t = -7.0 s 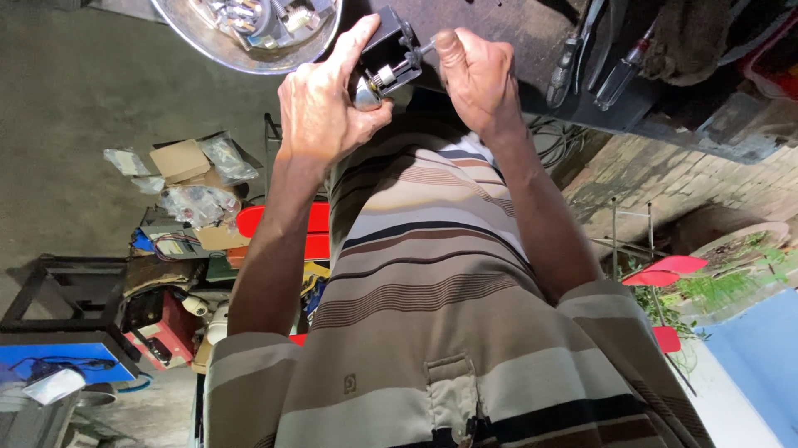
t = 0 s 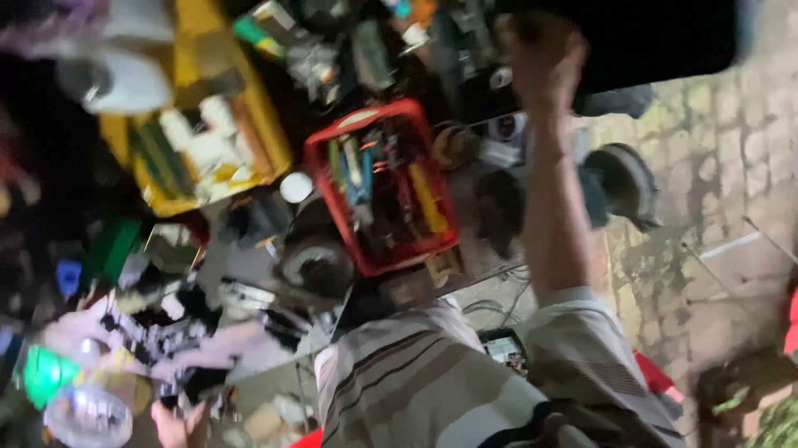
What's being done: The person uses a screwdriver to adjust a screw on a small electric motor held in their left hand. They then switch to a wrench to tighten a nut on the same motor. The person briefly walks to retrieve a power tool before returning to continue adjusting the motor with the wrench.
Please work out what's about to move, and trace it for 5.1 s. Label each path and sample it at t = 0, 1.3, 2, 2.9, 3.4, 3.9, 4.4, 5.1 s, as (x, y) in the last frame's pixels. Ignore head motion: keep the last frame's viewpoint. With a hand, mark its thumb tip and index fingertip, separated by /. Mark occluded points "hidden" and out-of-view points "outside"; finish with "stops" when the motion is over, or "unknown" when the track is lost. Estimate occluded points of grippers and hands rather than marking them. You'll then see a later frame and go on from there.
small electric motor with black puller bracket: hidden (153, 404) (203, 394) (215, 352) stops
chrome L-shaped socket wrench: hidden hidden hidden (165, 372) (170, 368) (174, 350) (182, 363) (194, 382)
right hand: (481, 39)/(485, 65) (570, 2)/outside outside (149, 392)/(151, 385) (154, 383)/(154, 378) (155, 360)/(157, 363) (170, 324)/(176, 332) (168, 378)/(155, 379)

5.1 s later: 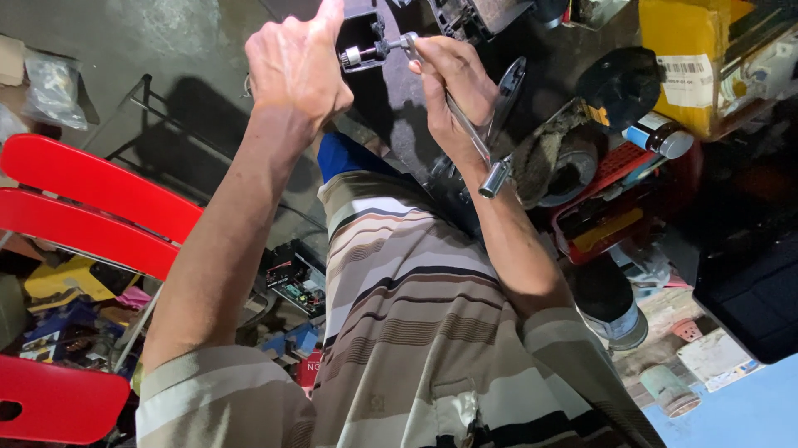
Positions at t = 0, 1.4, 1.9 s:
chrome L-shaped socket wrench: (461, 121) hidden (481, 123)
left hand: (315, 91)/(325, 23) (319, 96)/(329, 44) (325, 92)/(331, 20)
right hand: (430, 66)/(418, 43) (429, 1)/(425, 21) (442, 57)/(422, 47)

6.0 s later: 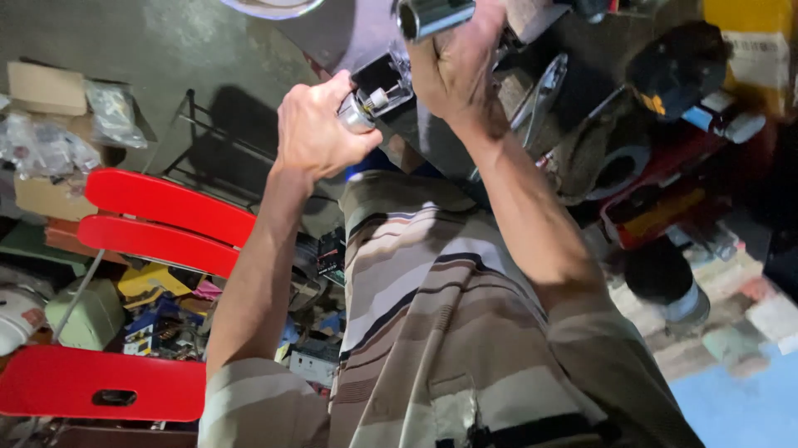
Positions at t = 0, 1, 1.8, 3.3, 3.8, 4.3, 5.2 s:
small electric motor with black puller bracket: (372, 100) (354, 72) (313, 7) (436, 60) (432, 36) (456, 23) (447, 36)
chrome L-shaped socket wrench: hidden (683, 169) outside hidden hidden hidden hidden
long metal slip-joint pliers: (539, 102) (539, 102) (539, 102) (539, 102) (539, 102) (614, 29) (670, 117)
left hand: (369, 127)/(344, 108) (369, 107)/(335, 85) (353, 54)/(282, 22) (442, 97)/(433, 88) (441, 80)/(415, 74) (461, 61)/(428, 41) (453, 85)/(428, 65)

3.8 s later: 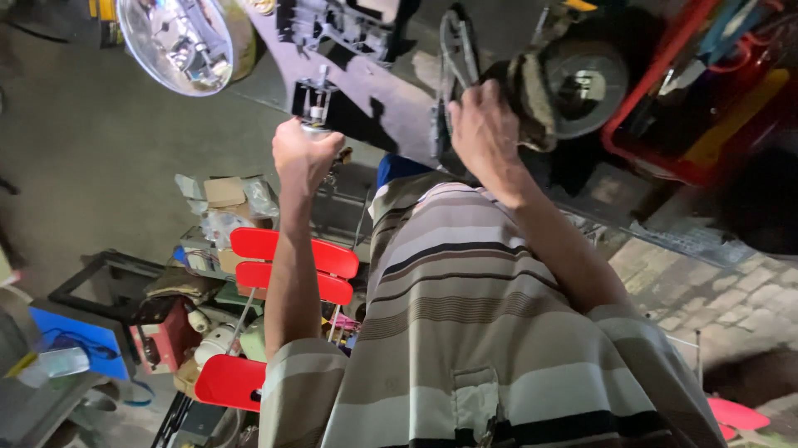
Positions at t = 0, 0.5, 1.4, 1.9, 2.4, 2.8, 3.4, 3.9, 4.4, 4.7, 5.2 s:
small electric motor with black puller bracket: (315, 112) (322, 97) (309, 112) (299, 108) (298, 113) (281, 108) (271, 113) (271, 114) (295, 127) (304, 135) (310, 106)
long metal slip-joint pliers: (459, 60) (473, 31) (469, 97) (349, 79) (335, 85) (327, 84) (323, 95) (326, 98) (351, 130) (361, 137) (396, 103)
left hand: (335, 138)/(320, 141) (333, 122)/(311, 117) (321, 144)/(305, 136) (309, 151)/(305, 134) (300, 155)/(294, 141) (289, 152)/(282, 143) (278, 147)/(276, 141) (275, 149)/(272, 142) (291, 171)/(288, 156) (297, 177)/(300, 162) (304, 134)/(292, 110)
right hand: (449, 105)/(468, 105) (468, 68)/(482, 67) (466, 158)/(498, 93) (358, 116)/(350, 107) (350, 113)/(345, 108) (341, 115)/(334, 104) (336, 127)/(333, 105) (337, 124)/(337, 109) (345, 128)/(360, 121) (360, 136)/(370, 128) (400, 123)/(395, 114)

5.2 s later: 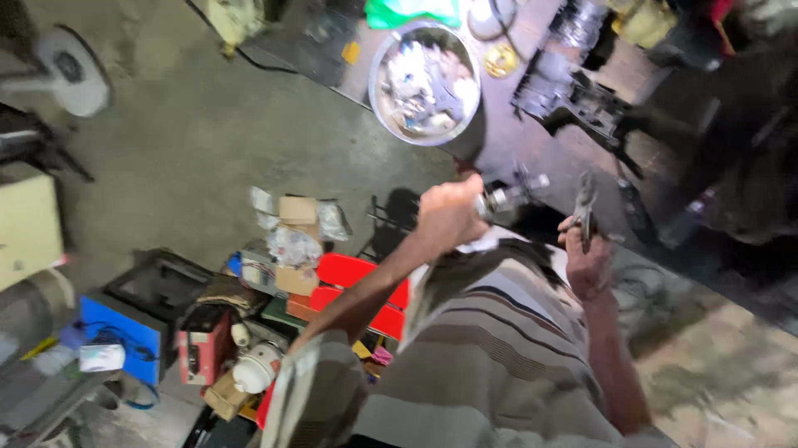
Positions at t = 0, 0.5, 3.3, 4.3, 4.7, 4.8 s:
small electric motor with black puller bracket: (496, 199) (488, 171) (197, 91) (322, 247) (342, 309) (334, 321)
long metal slip-joint pliers: (585, 212) (645, 158) hidden hidden hidden hidden
left hand: (484, 222)/(476, 199) (506, 199)/(480, 186) (154, 134)/(182, 133) (335, 128)/(346, 119) (384, 116)/(402, 101) (375, 132)/(386, 123)
right hand: (575, 225)/(568, 214) (613, 184)/(658, 175) (163, 93)/(195, 100) (297, 248)/(301, 257) (323, 301)/(324, 307) (319, 308)/(317, 313)

